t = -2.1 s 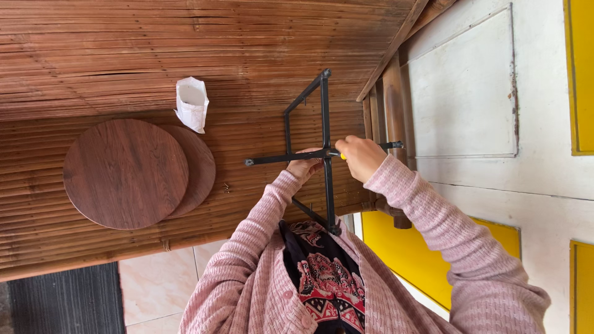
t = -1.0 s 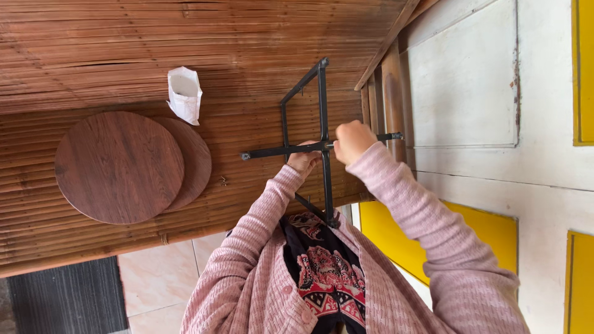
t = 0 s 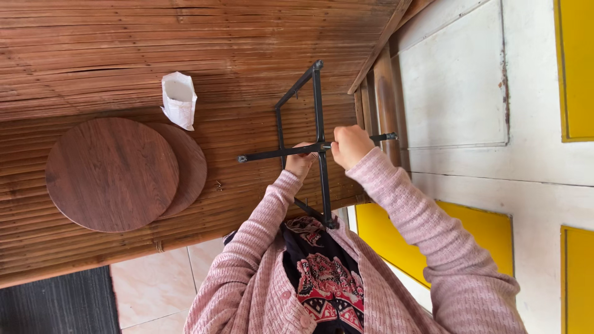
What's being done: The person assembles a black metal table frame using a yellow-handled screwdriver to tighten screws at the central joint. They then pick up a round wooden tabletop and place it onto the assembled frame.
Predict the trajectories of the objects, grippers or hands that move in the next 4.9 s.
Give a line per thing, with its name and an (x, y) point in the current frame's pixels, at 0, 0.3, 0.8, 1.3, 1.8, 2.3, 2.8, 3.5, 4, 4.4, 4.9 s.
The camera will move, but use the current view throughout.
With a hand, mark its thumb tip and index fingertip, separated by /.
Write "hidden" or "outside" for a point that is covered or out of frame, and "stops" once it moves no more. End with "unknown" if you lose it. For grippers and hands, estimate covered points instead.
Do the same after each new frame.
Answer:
black metal table frame: (320, 147) (318, 146) (319, 146) (323, 143) (323, 148) (321, 159) (307, 162) (298, 156) (299, 146) stops
yellow-handled screwdriver: (330, 146) (327, 145) (326, 146) (352, 118) (353, 115) (372, 153) (340, 159) (323, 147) (333, 154) stops
left hand: (317, 151)/(316, 148) (315, 147)/(316, 149) (315, 150)/(316, 149) (314, 143)/(323, 150) (330, 153)/(330, 163) (331, 185)/(326, 185) (316, 182)/(313, 174) (307, 170)/(308, 168) (308, 159)/(308, 158) stops
right hand: (333, 143)/(340, 147) (330, 143)/(337, 144) (330, 145)/(334, 143) (346, 127)/(350, 110) (331, 128)/(344, 124) (344, 160)/(361, 157) (323, 177)/(336, 163) (314, 167)/(321, 154) (334, 162)/(340, 157) (338, 163)/(336, 157) (338, 162)/(332, 154)

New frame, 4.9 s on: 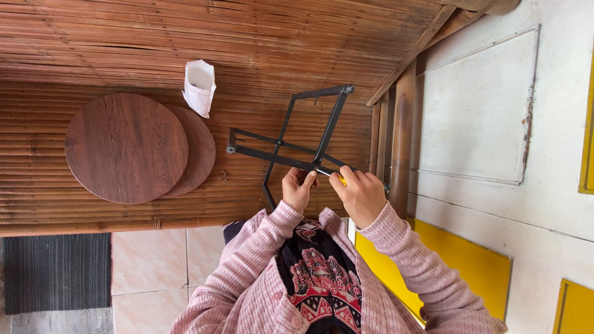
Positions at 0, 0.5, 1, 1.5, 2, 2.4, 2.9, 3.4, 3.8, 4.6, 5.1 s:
black metal table frame: (306, 161) (308, 163) (308, 165) (312, 165) (313, 165) (316, 167) stops
yellow-handled screwdriver: (338, 177) (322, 177) (321, 178) (335, 179) (337, 184) (335, 186) (336, 180) (336, 185) (337, 187) (343, 189) (337, 182)
left hand: (314, 173)/(314, 171) (316, 174)/(315, 170) (315, 176)/(315, 174) (319, 176)/(317, 176) (322, 178)/(320, 177) (323, 178)/(322, 178) stops
right hand: (342, 185)/(338, 175) (329, 187)/(330, 184) (330, 191)/(332, 190) (335, 182)/(343, 182) (337, 186)/(344, 188) (346, 195)/(346, 193) (341, 183)/(346, 182) (340, 198)/(345, 195) (339, 188)/(346, 191) (349, 195)/(351, 189) (342, 178)/(349, 183)

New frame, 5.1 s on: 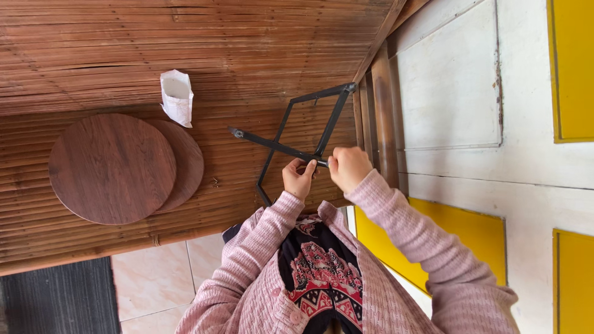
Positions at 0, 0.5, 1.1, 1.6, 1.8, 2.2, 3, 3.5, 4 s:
yellow-handled screwdriver: (326, 164) (325, 163) (327, 166) (323, 164) (322, 161) (324, 165) (324, 164) (328, 165) (313, 147)
left hand: (315, 162)/(315, 164) (312, 160)/(313, 165) (307, 162)/(312, 165) (306, 162)/(311, 164) (309, 163)/(313, 163) (312, 163)/(316, 163) (311, 163)/(314, 164) (308, 161)/(311, 165) (300, 149)/(302, 151)
right hand: (330, 159)/(338, 163) (340, 171)/(339, 167) (332, 171)/(337, 170) (337, 169)/(337, 167) (332, 172)/(333, 169) (328, 169)/(334, 169) (332, 168)/(337, 169) (330, 171)/(338, 165) (327, 147)/(331, 144)

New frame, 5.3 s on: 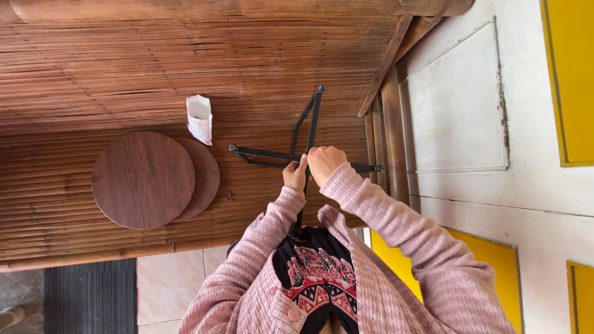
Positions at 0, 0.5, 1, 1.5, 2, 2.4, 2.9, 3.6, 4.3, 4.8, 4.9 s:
black metal table frame: (303, 158) (307, 158) (301, 158) (302, 163) (299, 178) (295, 213) (303, 221) (327, 216) (344, 182) (319, 158) (313, 159)
yellow-handled screwdriver: hidden (315, 147) (316, 152) (317, 160) (356, 142) (350, 149) (357, 221) (407, 249) (411, 225) (377, 201) (372, 197)
left hand: (304, 156)/(306, 164) (302, 163)/(309, 167) (309, 172)/(310, 169) (306, 176)/(307, 175) (301, 198)/(300, 200) (305, 250)/(304, 241) (227, 252)/(249, 245) (252, 249)/(268, 256) (260, 226)/(272, 235) (250, 210)/(263, 210) (250, 208)/(259, 209)
right hand: (315, 171)/(320, 162) (327, 155)/(330, 149) (307, 165)/(320, 156) (306, 169)/(316, 161) (360, 127)/(352, 143) (339, 150)/(333, 154) (351, 241)/(357, 237) (400, 247)/(394, 251) (408, 213)/(407, 217) (365, 209)/(370, 212) (359, 206)/(365, 209)

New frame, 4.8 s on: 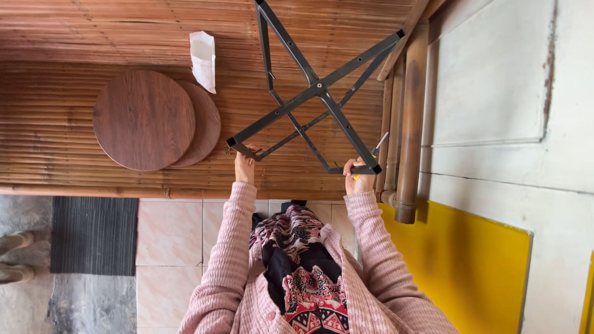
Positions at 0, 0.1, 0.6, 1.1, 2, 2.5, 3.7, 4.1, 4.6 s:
black metal table frame: (316, 100) (310, 102) (306, 112) (308, 118) (304, 112) (304, 111) (327, 116) (310, 103) (301, 119)
yellow-handled screwdriver: (371, 156) (368, 152) (364, 146) (357, 155) (381, 150) (381, 149) (371, 174) (388, 150) (393, 118)
left hand: (237, 148)/(251, 150) (239, 148)/(248, 150) (244, 150)/(244, 147) (249, 151)/(252, 151) (222, 153)/(246, 155) (237, 152)/(246, 159) (271, 168)/(265, 155) (266, 138)/(268, 140) (235, 110)/(249, 131)
right hand: (356, 162)/(361, 167) (352, 160)/(357, 164) (351, 152)/(352, 156) (347, 158)/(347, 160) (367, 155)/(368, 154) (366, 151)/(366, 155) (354, 169)/(367, 164) (363, 146)/(373, 152) (371, 119)/(380, 126)

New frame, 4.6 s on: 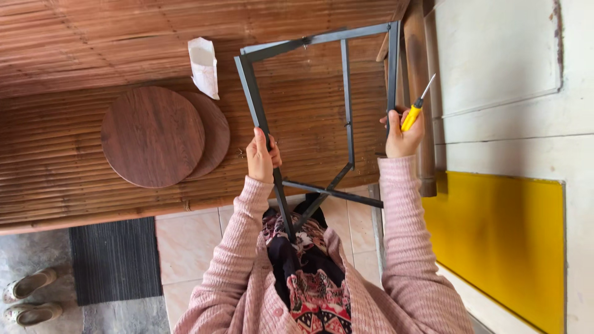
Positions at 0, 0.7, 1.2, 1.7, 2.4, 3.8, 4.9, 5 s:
black metal table frame: (320, 125) (318, 127) (343, 144) (343, 165) (336, 163) (332, 165) (335, 159) (336, 159)
yellow-handled screwdriver: (415, 109) (395, 176) (411, 156) (372, 155) (355, 146) (350, 177) stops
left hand: (254, 128)/(269, 146) (218, 135)/(238, 143) (264, 166)/(268, 172) (341, 169)/(340, 164) (339, 174)/(339, 170) (340, 172)/(340, 168) (346, 166)/(347, 166) (347, 165)/(347, 164)
right hand: (391, 114)/(402, 119) (380, 174)/(380, 174) (379, 164)/(395, 165) (352, 172)/(367, 170) (343, 167)/(358, 163) (366, 176)/(364, 173) (360, 183)/(351, 174) (362, 181)/(352, 173)

